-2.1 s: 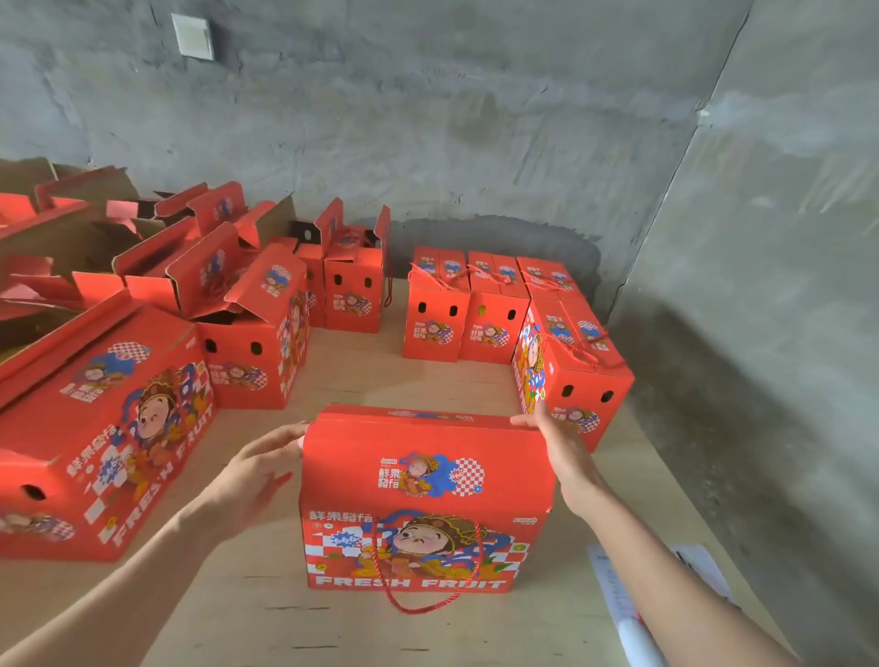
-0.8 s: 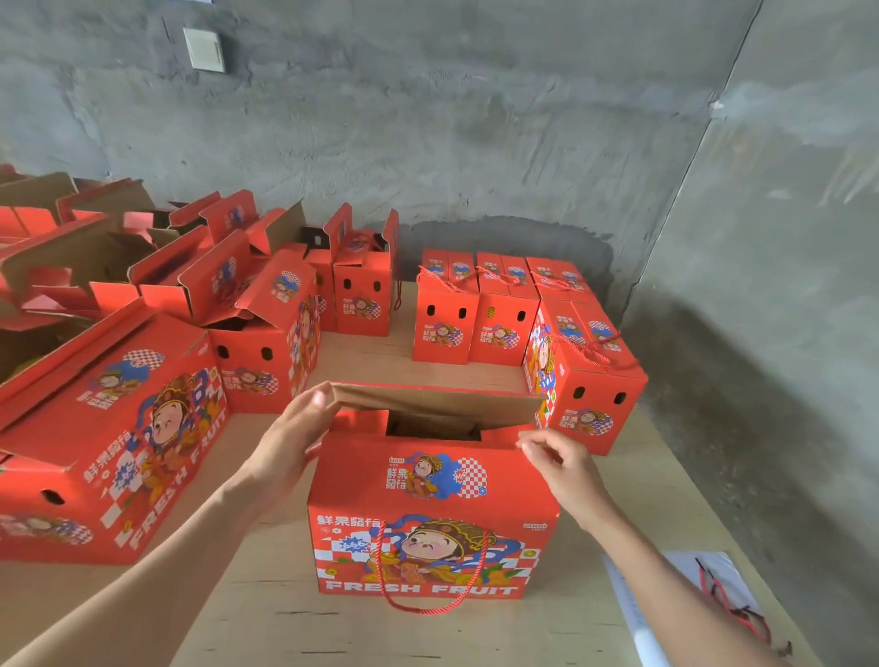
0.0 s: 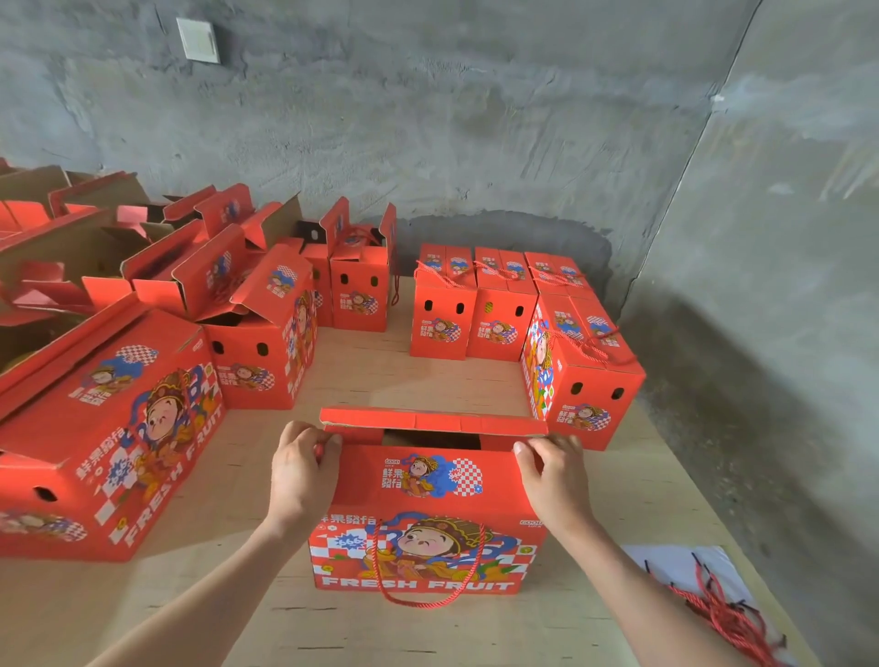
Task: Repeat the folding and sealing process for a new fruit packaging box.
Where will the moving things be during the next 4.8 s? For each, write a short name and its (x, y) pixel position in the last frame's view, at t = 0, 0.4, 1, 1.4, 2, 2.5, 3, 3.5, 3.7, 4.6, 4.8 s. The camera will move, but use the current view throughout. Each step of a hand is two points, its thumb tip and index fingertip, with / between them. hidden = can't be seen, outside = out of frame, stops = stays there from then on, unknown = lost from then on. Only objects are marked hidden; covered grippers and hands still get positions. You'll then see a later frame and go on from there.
red fruit gift box with rope handles: (426, 503) (424, 503) (426, 502) (425, 501) (427, 499) (426, 495) (439, 478) (432, 477) (430, 479) (439, 481) (447, 437)
left hand: (327, 433)/(329, 444) (325, 441)/(311, 395) (376, 443)/(336, 394) (373, 438)/(376, 398) (366, 432)/(378, 400) (461, 496)/(452, 447) (409, 428)/(372, 403) (341, 461)/(338, 492) (376, 449)/(398, 470) (381, 448)/(375, 422) (384, 398)/(395, 387)
right hand: (522, 447)/(523, 455) (525, 451)/(538, 431) (495, 449)/(483, 413) (496, 447)/(478, 416) (498, 451)/(477, 426) (503, 444)/(481, 424) (465, 509)/(465, 481) (521, 483)/(511, 493) (482, 465)/(458, 480) (433, 307)/(435, 315) (436, 233)/(444, 243)

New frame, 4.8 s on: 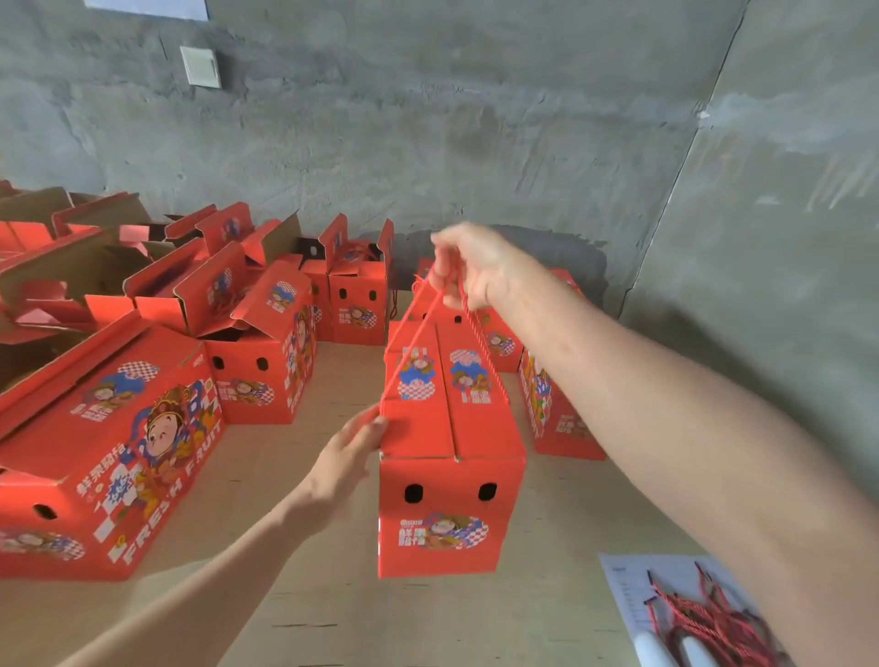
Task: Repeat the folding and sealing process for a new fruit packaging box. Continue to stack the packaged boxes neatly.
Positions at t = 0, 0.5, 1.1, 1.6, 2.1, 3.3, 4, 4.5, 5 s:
red fruit gift box with rope handles: (446, 447) (462, 460) (469, 458) (462, 454) (492, 412) (515, 369) stops
red fruit gift box with rope handles: (360, 290) (360, 290) (360, 290) (360, 290) (360, 290) (360, 290) (360, 290) (360, 290) (364, 316)
left hand: (384, 410)/(395, 399) (452, 446)/(430, 444) (473, 460)/(422, 438) (424, 470)/(431, 448) (452, 411)/(453, 395) (422, 381)/(421, 380) (300, 334)/(311, 308) (310, 317)/(314, 297) (294, 315)/(303, 292)
right hand: (433, 248)/(441, 257) (454, 306)/(457, 308) (471, 357)/(491, 364) (465, 489)/(446, 438) (473, 431)/(482, 391) (488, 395)/(490, 357) (351, 341)/(345, 322) (356, 320)/(356, 307) (360, 353)/(361, 338)

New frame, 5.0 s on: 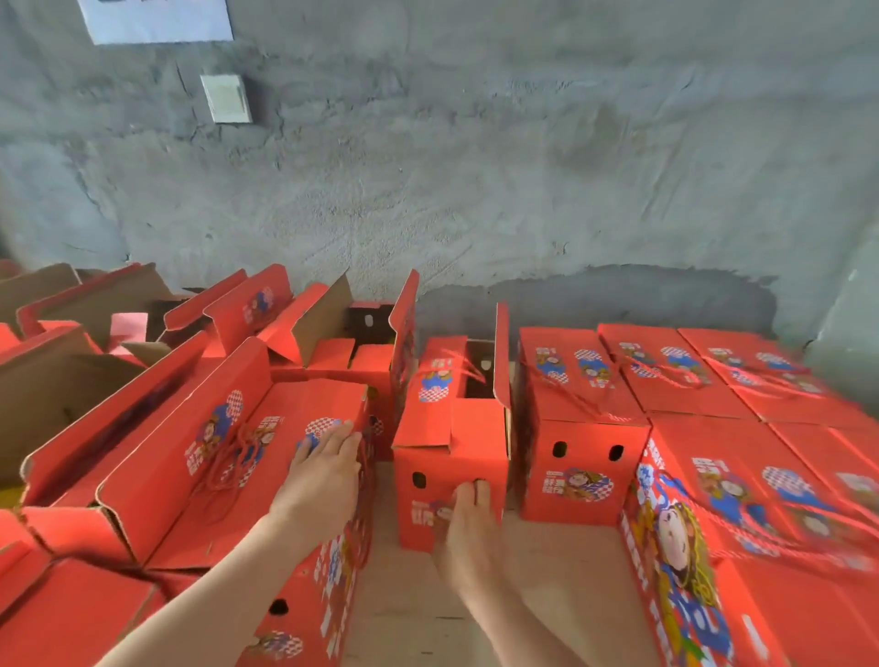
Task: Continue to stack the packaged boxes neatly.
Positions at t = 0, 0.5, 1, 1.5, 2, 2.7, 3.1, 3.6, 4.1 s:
red fruit gift box with rope handles: (453, 440) outside outside outside outside outside outside outside outside
left hand: (339, 465)/(354, 416) (459, 613)/(433, 518) outside outside outside outside outside outside outside
right hand: (453, 519)/(452, 489) outside outside unknown

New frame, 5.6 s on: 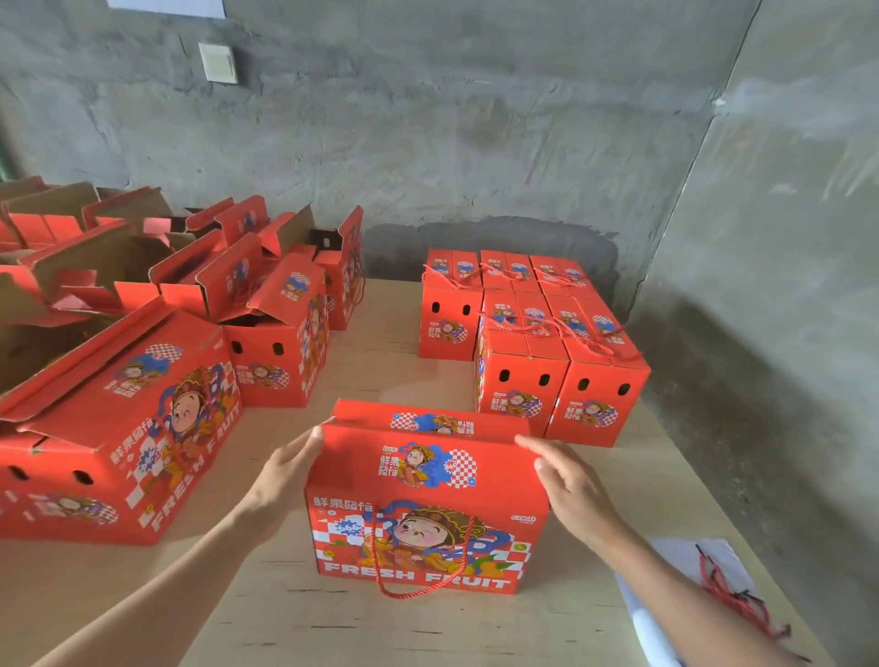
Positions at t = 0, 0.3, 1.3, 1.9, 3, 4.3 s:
red fruit gift box with rope handles: (426, 498) (426, 497) (427, 496) (424, 497) (421, 478) (428, 466)
left hand: (323, 425)/(344, 428) (339, 438)/(341, 421) (327, 420)/(335, 425) (336, 425)/(339, 431) (373, 423)/(354, 392) (397, 418)/(376, 405)
right hand: (533, 460)/(516, 432) (525, 456)/(519, 450) (531, 456)/(521, 455) (518, 448)/(518, 452) (465, 484)/(471, 462) (409, 302)/(405, 304)

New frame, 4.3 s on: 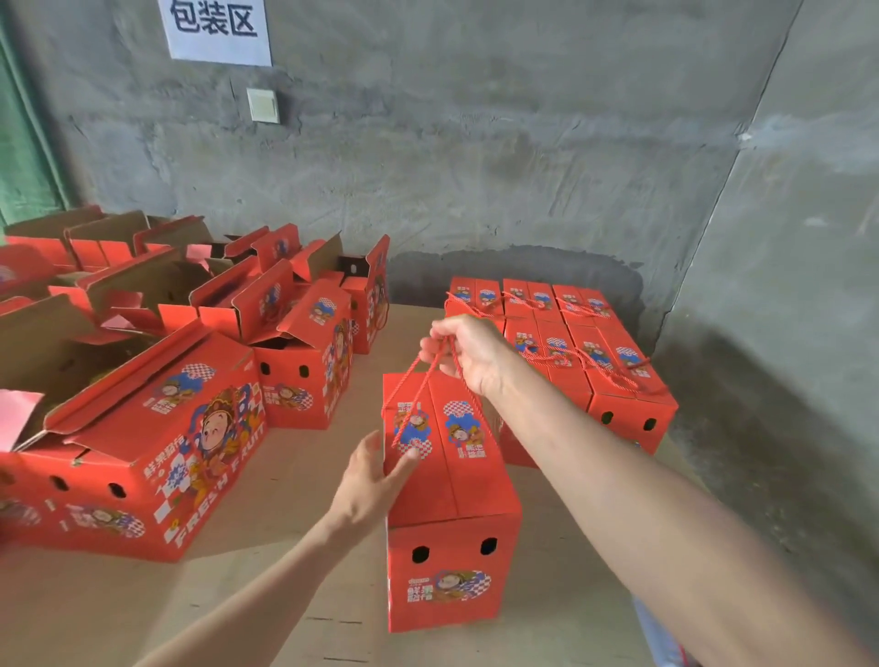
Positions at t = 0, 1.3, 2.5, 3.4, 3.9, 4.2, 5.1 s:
red fruit gift box with rope handles: (446, 495) (441, 482) (469, 383) stops
red fruit gift box with rope handles: (298, 353) (298, 353) (298, 353) (298, 353) (303, 350) (319, 360) (359, 442)
left hand: (417, 445)/(397, 431) (407, 498)/(394, 463) (435, 419)/(453, 376) (224, 382)/(232, 350) (219, 381)/(226, 348) (219, 386)/(225, 350) (297, 393)/(298, 371)
right hand: (432, 331)/(428, 332) (438, 511)/(427, 459) (464, 401)/(459, 367) (296, 400)/(295, 371) (296, 399)/(285, 373) (308, 398)/(320, 384) (391, 461)/(405, 485)

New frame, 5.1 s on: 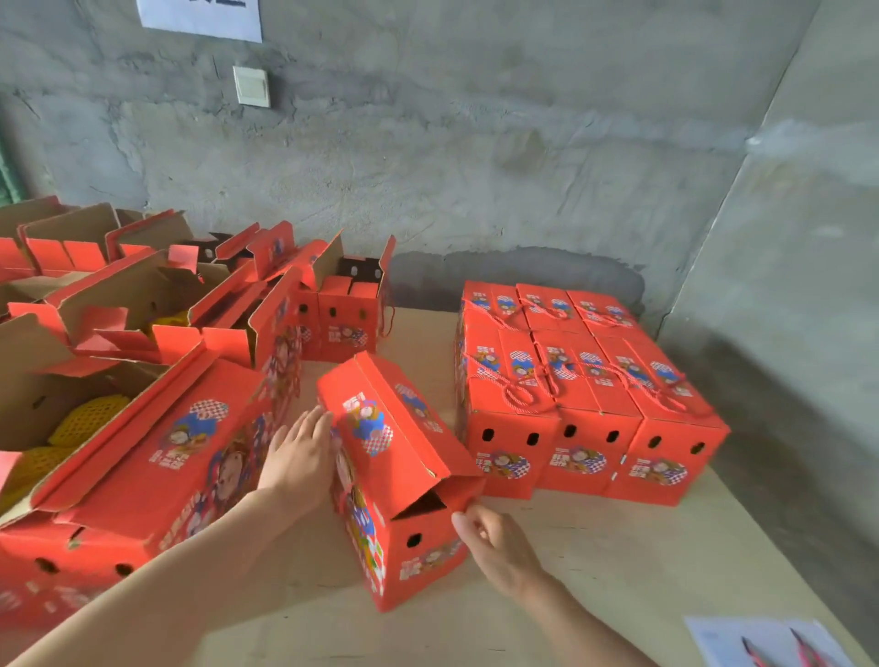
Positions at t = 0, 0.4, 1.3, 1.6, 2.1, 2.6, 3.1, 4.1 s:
red fruit gift box with rope handles: (398, 481) (470, 553) (471, 585) (471, 597) (467, 579) (477, 571) (477, 588) (467, 586)
left hand: (333, 433)/(329, 404) (376, 447)/(374, 469) unknown
right hand: (450, 513)/(470, 541) (597, 535)/(599, 563) unknown

